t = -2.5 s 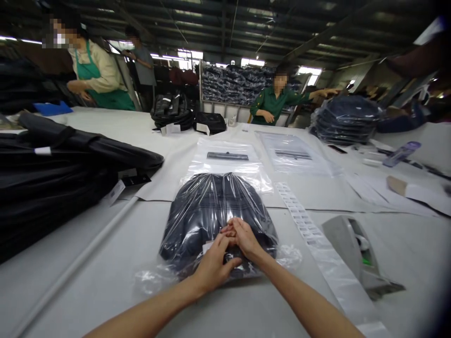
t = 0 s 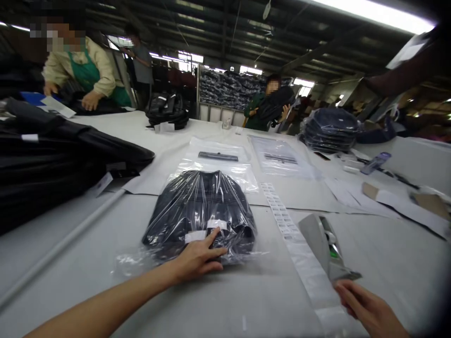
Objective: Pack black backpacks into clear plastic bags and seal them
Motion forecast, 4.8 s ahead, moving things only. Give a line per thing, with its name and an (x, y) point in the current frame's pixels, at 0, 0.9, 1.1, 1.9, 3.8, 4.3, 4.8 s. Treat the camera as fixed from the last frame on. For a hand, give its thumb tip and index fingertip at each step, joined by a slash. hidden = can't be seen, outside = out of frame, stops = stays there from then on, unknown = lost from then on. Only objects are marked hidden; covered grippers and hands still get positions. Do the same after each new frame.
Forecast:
left hand: (219, 269)/(225, 252) (219, 268)/(228, 256) (219, 268)/(228, 256) (191, 232)/(188, 225) unknown

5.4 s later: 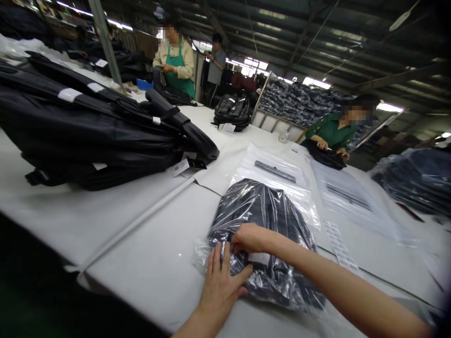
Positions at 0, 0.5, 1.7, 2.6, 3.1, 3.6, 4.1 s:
black backpack in clear plastic bag: (262, 239) (262, 238) (245, 247) (252, 232) stops
strip of barcode labels: (342, 253) (342, 253) (342, 253) (388, 321) (398, 320) (393, 315) (384, 298)
small barcode sticker: hidden hidden hidden hidden hidden (393, 309) outside
left hand: (240, 287)/(251, 265) (233, 285)/(242, 266) outside/(343, 317) (392, 326)/(384, 302) (381, 310)/(379, 307) (382, 311)/(380, 316) (394, 310)/(381, 284)
right hand: (236, 251)/(238, 252) (228, 251)/(230, 243) outside/(380, 323) (394, 315)/(378, 311) (422, 327)/(416, 311) (394, 314)/(390, 311) outside/(450, 303)

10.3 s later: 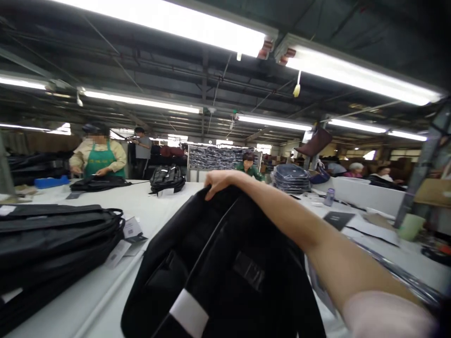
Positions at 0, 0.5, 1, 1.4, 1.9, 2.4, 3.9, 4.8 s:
black backpack with hang tags: (222, 277) (222, 295) (221, 307) (233, 307) (238, 300) (228, 281) (226, 262) (228, 268)
right hand: (210, 200)/(209, 196) (244, 236)/(243, 231) (261, 288)/(259, 289) (274, 286)/(273, 289) (265, 298)/(262, 289) (267, 277)/(262, 285) (232, 241)/(230, 238) (232, 251)/(236, 252)

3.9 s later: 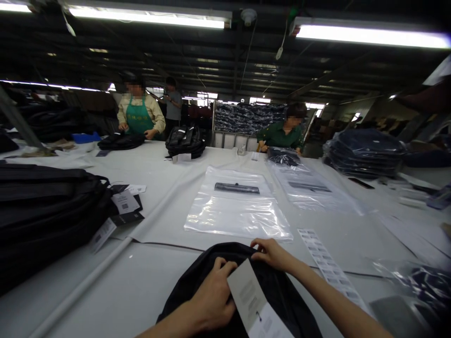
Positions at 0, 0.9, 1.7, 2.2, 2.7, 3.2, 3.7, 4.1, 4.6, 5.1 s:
black backpack with hang tags: (236, 305) (240, 310) (238, 318) (226, 323) (225, 317) (229, 312) (230, 311) (235, 312) (238, 320) (238, 319)
left hand: (237, 296)/(245, 294) (225, 268)/(232, 262) (213, 275)/(217, 255) (218, 272)/(200, 286) (221, 267)/(221, 273) (220, 255)/(220, 258) (212, 292)/(219, 280) (220, 274)/(235, 268) (217, 258)/(216, 261) (204, 256)/(199, 265)
right hand: (253, 257)/(250, 248) (251, 273)/(258, 274) (266, 275)/(275, 283) (263, 279)/(260, 270) (250, 267)/(241, 256) (251, 292)/(245, 294) (255, 282)/(247, 275) (273, 275)/(271, 270) (271, 260)/(275, 273) (275, 263)/(278, 269)

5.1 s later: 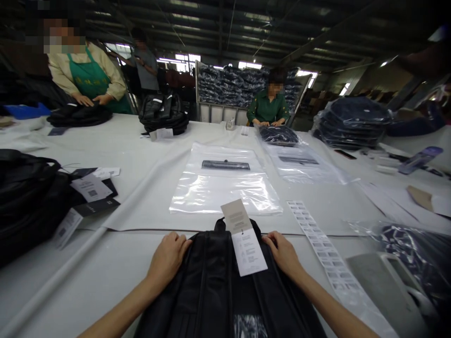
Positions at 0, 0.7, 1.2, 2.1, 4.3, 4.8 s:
black backpack with hang tags: (229, 293) (233, 286) (237, 292) (230, 249) (235, 283) (231, 252)
left hand: (191, 239)/(186, 248) (196, 231)/(191, 239) (222, 200)/(225, 209) (226, 213)/(231, 216) unknown
right hand: (265, 237)/(267, 242) (265, 229)/(264, 237) (246, 229)/(250, 220) (249, 232)/(245, 222) (280, 266)/(268, 265) (279, 256)/(266, 259)

